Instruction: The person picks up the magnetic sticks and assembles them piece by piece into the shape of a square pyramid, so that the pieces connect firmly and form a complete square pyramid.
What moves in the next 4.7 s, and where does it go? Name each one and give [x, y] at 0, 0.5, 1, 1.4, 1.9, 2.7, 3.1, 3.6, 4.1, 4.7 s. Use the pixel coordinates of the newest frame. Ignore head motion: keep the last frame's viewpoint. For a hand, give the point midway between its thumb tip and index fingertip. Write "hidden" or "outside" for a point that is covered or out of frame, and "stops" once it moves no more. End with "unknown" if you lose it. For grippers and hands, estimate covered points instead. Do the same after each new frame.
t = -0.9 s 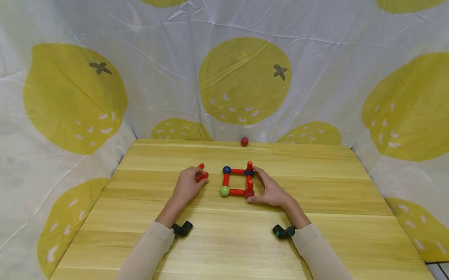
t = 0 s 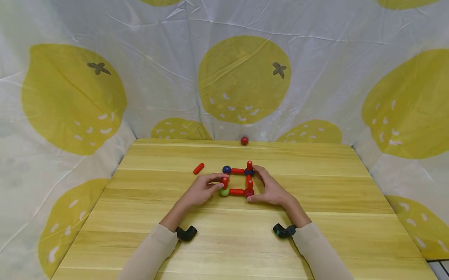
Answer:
red magnetic stick: [225, 184] [230, 185] [241, 188] [247, 181] [248, 179] [246, 178] [247, 178] [247, 179] [247, 178] [245, 175]
red magnetic stick: [199, 168] [199, 168] [199, 168] [199, 168] [199, 168] [200, 168] [216, 173] [224, 178] [224, 177] [227, 174]
left hand: [221, 182] [215, 178] [218, 186] [221, 189] [211, 177] [198, 167] [213, 174] [220, 178] [220, 178] [223, 175]

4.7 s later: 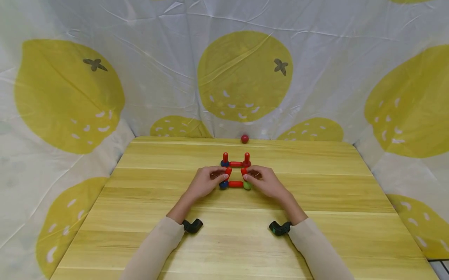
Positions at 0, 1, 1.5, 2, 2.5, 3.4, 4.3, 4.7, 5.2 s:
red magnetic ball: [245, 138] [245, 138] [245, 138] [245, 138] [245, 138] [245, 138] [245, 140] [239, 143] [230, 148]
left hand: [223, 174] [220, 166] [223, 167] [225, 170] [224, 170] [224, 156] [240, 145] [237, 148] [230, 148]
right hand: [239, 175] [243, 167] [238, 169] [237, 173] [240, 171] [240, 177] [244, 180] stops

